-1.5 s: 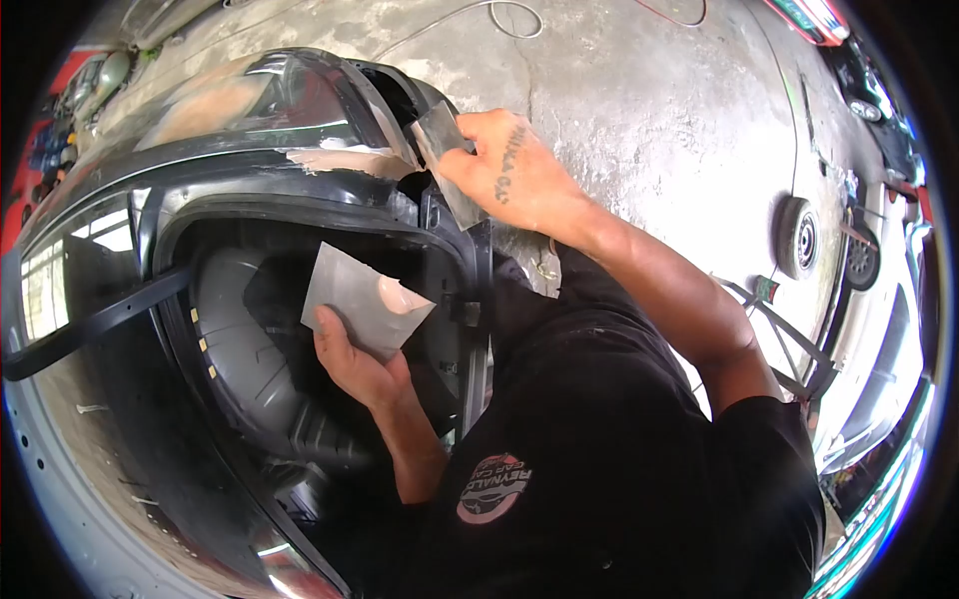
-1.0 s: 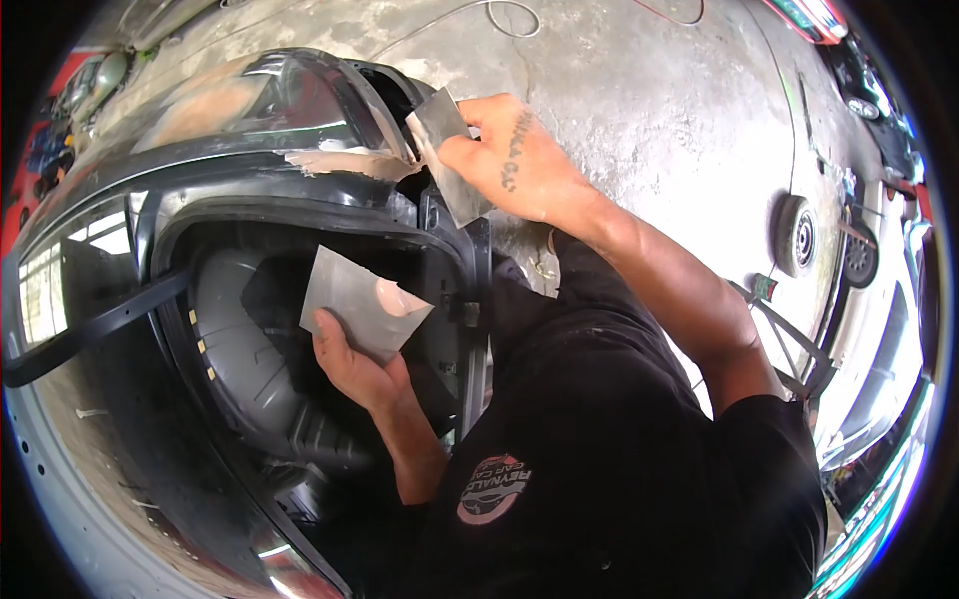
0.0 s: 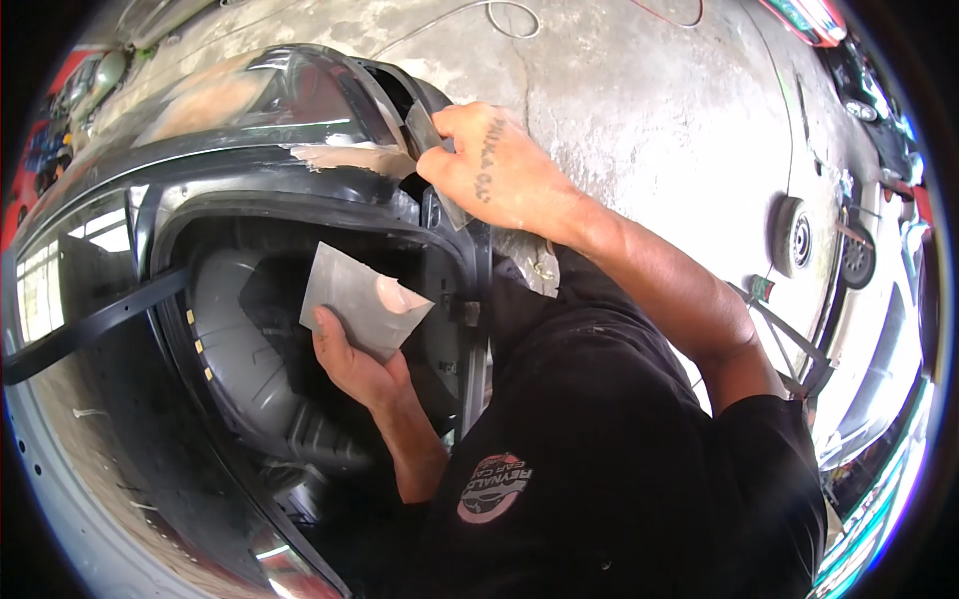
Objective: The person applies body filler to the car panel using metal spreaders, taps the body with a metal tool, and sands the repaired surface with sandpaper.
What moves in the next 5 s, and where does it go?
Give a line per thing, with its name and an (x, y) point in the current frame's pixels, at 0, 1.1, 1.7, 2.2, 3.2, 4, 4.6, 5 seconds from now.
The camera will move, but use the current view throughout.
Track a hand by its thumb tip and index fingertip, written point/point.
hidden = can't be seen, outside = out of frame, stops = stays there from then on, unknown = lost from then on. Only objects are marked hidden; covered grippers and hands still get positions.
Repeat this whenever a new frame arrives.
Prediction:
large metal spreader used as filler palette: (364, 299) (366, 300) (378, 306) (473, 288) (489, 320) (478, 292) stops
large metal applicator spreader: (433, 162) (437, 158) (523, 174) (550, 228) (480, 170) (533, 226) (444, 129) (446, 131)
left hand: (310, 313)/(332, 284) (312, 313)/(334, 284) (325, 320)/(344, 288) (427, 307)/(439, 270) (459, 334)/(468, 303) (440, 307)/(449, 276) stops
right hand: (433, 155)/(453, 159) (442, 154)/(458, 160) (544, 179)/(534, 179) (589, 239)/(550, 236) (496, 192)/(446, 182) (551, 236)/(537, 224) (461, 144)/(438, 128) (464, 143)/(442, 133)

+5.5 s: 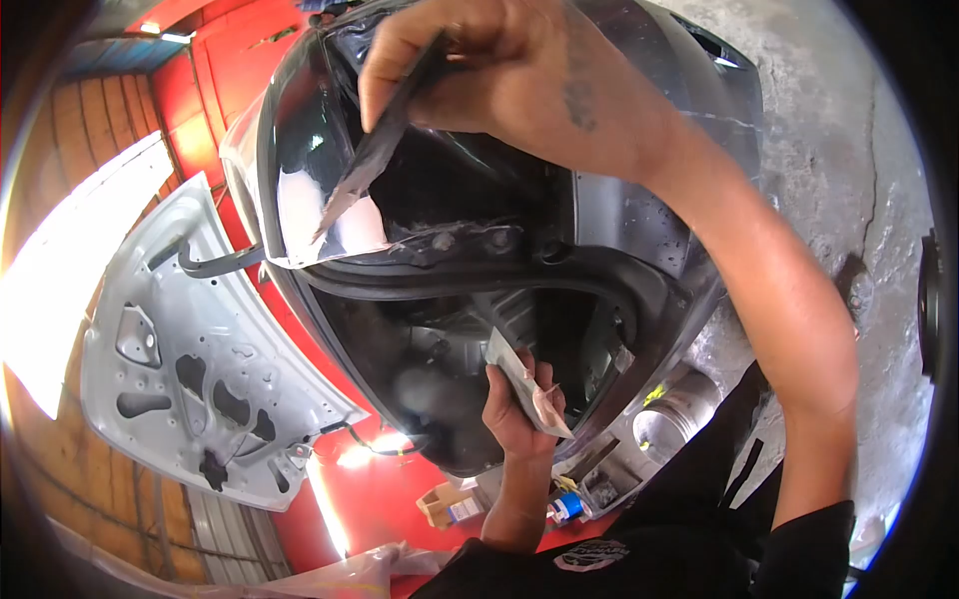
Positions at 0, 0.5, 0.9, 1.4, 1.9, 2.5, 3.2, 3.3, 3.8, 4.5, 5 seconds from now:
large metal spreader used as filler palette: (526, 385) (535, 384) (542, 377) (542, 369) (543, 371) (561, 358) (394, 467) (365, 488) (402, 501) (460, 547) (546, 529)
large metal applicator spreader: (382, 138) (367, 205) (446, 332) (469, 249) (449, 275) (581, 390) (392, 550) (335, 539) (459, 549) (506, 536) (526, 494)
left hand: (478, 372)/(513, 355) (489, 372)/(523, 359) (497, 368)/(530, 353) (496, 363)/(526, 345) (497, 364)/(525, 344) (513, 350)/(544, 317) (353, 457)/(387, 431) (338, 481)/(372, 467) (376, 502)/(395, 478) (446, 540)/(452, 529) (526, 523)/(541, 508)
right hand: (445, 101)/(378, 120) (414, 153)/(367, 197) (501, 276)/(445, 295) (532, 257)/(469, 237) (523, 265)/(447, 264) (639, 418)/(583, 392) outside/(381, 559) (384, 593)/(338, 554) (497, 590)/(454, 564) (517, 552)/(498, 531) (527, 493)/(540, 479)

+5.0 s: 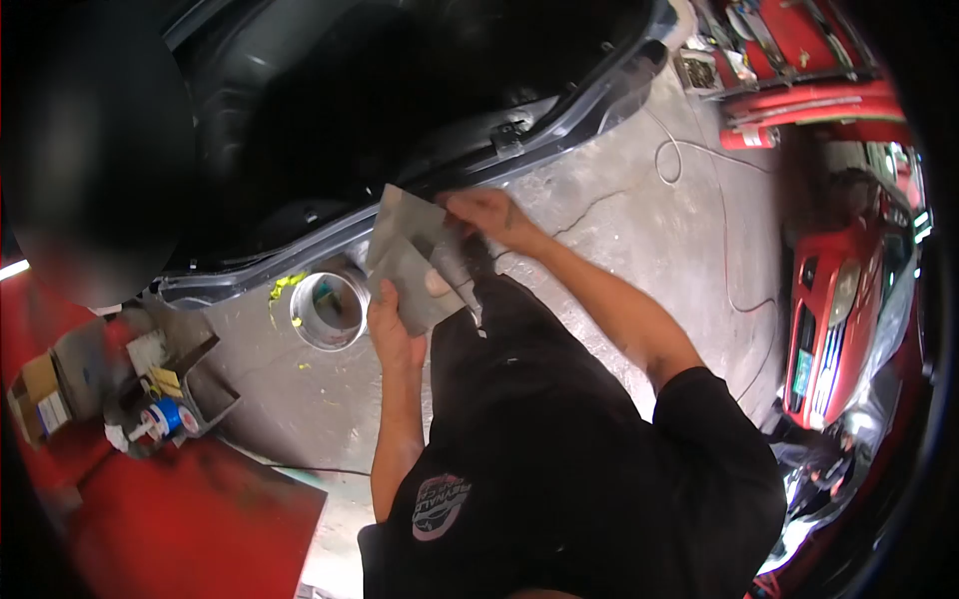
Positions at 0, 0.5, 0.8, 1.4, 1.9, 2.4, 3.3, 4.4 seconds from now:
large metal spreader used as filler palette: (415, 288) (370, 336) (314, 395) (216, 505) (144, 446) (83, 373) (40, 294) (62, 289)
large metal applicator spreader: (405, 225) (341, 293) (276, 365) (187, 486) (124, 420) (68, 335) (42, 310) (52, 300)
small metal spreader: (509, 136) (499, 129) (460, 159) (165, 317) (70, 251) (76, 241) stops
left hand: (379, 281)/(393, 263) (347, 354)/(354, 343) (296, 406)/(303, 390) (207, 514)/(209, 501) (135, 453)/(138, 438) (74, 374)/(78, 360) (33, 291)/(41, 288) (54, 266)/(64, 265)
right hand: (453, 205)/(443, 204) (501, 137)/(499, 119) (457, 157)/(455, 150) (171, 313)/(171, 296) (69, 247)/(67, 236) (53, 299)/(54, 280) (45, 324)/(39, 315) (57, 318)/(47, 298)

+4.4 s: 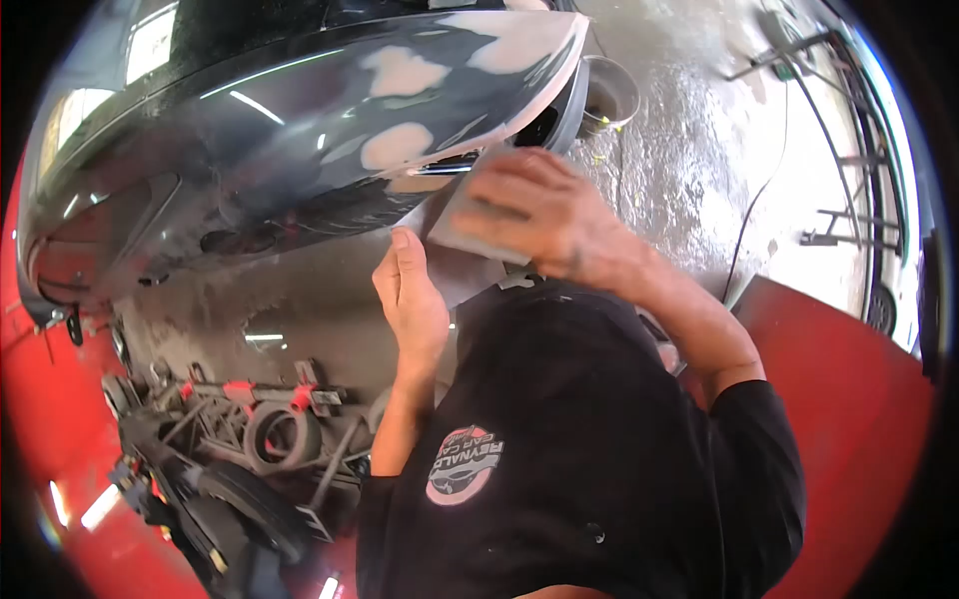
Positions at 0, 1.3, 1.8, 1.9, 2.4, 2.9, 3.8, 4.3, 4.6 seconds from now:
large metal spreader used as filler palette: (454, 267) (539, 237) (439, 196) (408, 168) (432, 106) (425, 31) (418, 26) stops
large metal applicator spreader: (482, 207) (581, 291) (513, 242) (502, 247) (472, 206) (608, 103) (600, 67) (613, 44) (599, 53)
left hand: (391, 239)/(411, 225) (514, 203)/(528, 199) (421, 150)/(444, 152) (387, 127)/(417, 123) (393, 47)/(414, 73) outside outside stops
right hand: (529, 248)/(468, 218) (577, 326)/(571, 295) (499, 279)/(495, 242) (495, 277)/(491, 239) (468, 242)/(465, 194) (615, 111)/(607, 108) (598, 82)/(594, 77) (609, 59)/(605, 57) (602, 68)/(598, 65)

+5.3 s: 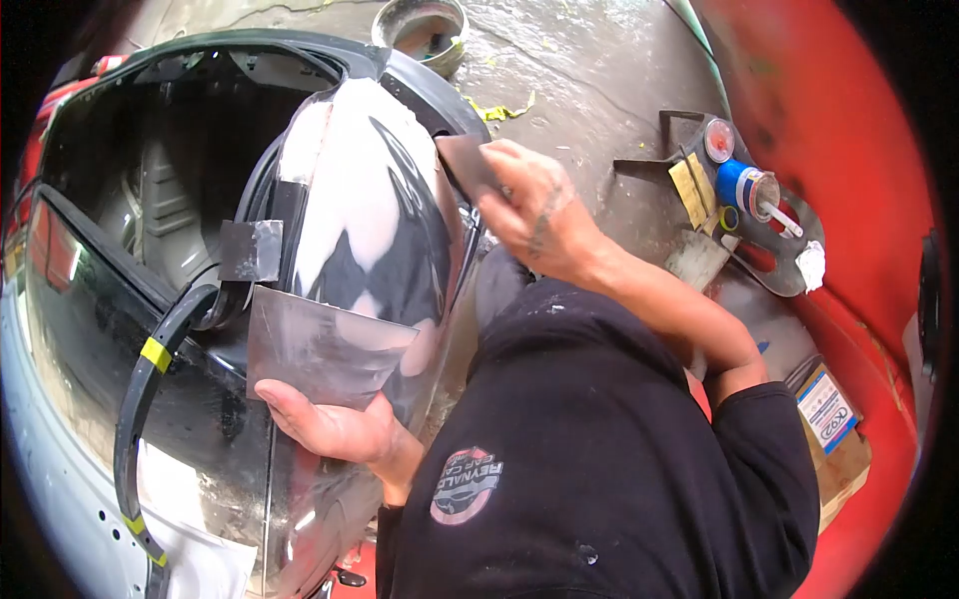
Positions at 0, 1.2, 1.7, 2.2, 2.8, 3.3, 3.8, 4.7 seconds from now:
large metal spreader used as filler palette: (325, 349) (355, 399) (384, 411) (463, 375) (496, 313) (568, 229) (514, 281) (520, 284)
large metal applicator spreader: (469, 168) (488, 251) (483, 289) (551, 373) (620, 300) (644, 177) (440, 78) (394, 89)
left hand: (254, 382)/(258, 322) (292, 435)/(292, 372) (328, 440)/(343, 362) (411, 378)/(433, 336) (429, 358)/(439, 282) (543, 229)/(534, 209) (464, 304)/(451, 275) (476, 292)/(476, 274)
right hand: (486, 196)/(468, 164) (499, 279)/(486, 233) (496, 310)/(485, 266) (561, 395)/(542, 390) (630, 339)/(617, 324) (658, 223)/(644, 199) (469, 88)/(428, 68) (430, 100)/(391, 80)

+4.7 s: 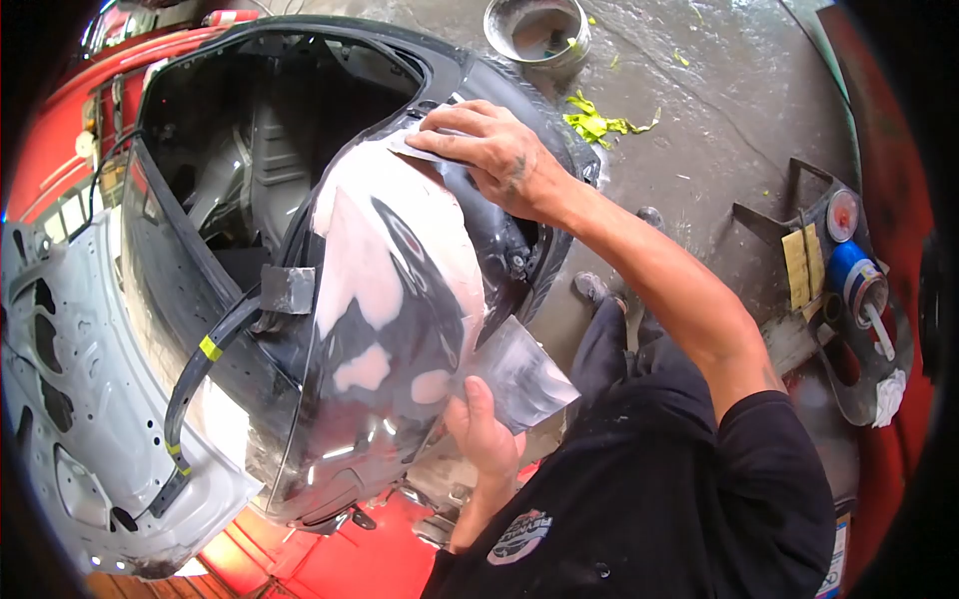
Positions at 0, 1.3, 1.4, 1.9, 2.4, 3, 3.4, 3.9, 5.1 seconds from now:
large metal spreader used as filler palette: (518, 376) (531, 369) (533, 369) (539, 377) (534, 399) (503, 430) (484, 440) (461, 453) (490, 435)
large metal applicator spreader: (424, 145) (418, 144) (425, 149) (419, 145) (456, 188) (485, 266) (490, 315) (506, 355) (464, 231)
left hand: (462, 378)/(485, 349) (489, 374)/(505, 344) (489, 373)/(506, 345) (494, 376)/(521, 366) (490, 400)/(513, 369) (466, 432)/(487, 401) (447, 440)/(466, 416) (422, 457)/(443, 428) (444, 440)/(467, 411)
right hand: (470, 153)/(416, 139) (461, 160)/(404, 141) (469, 165)/(410, 147) (471, 152)/(407, 142) (499, 205)/(443, 193) (514, 285)/(473, 274) (512, 332)/(477, 319) (523, 371)/(498, 367) (508, 238)/(458, 226)

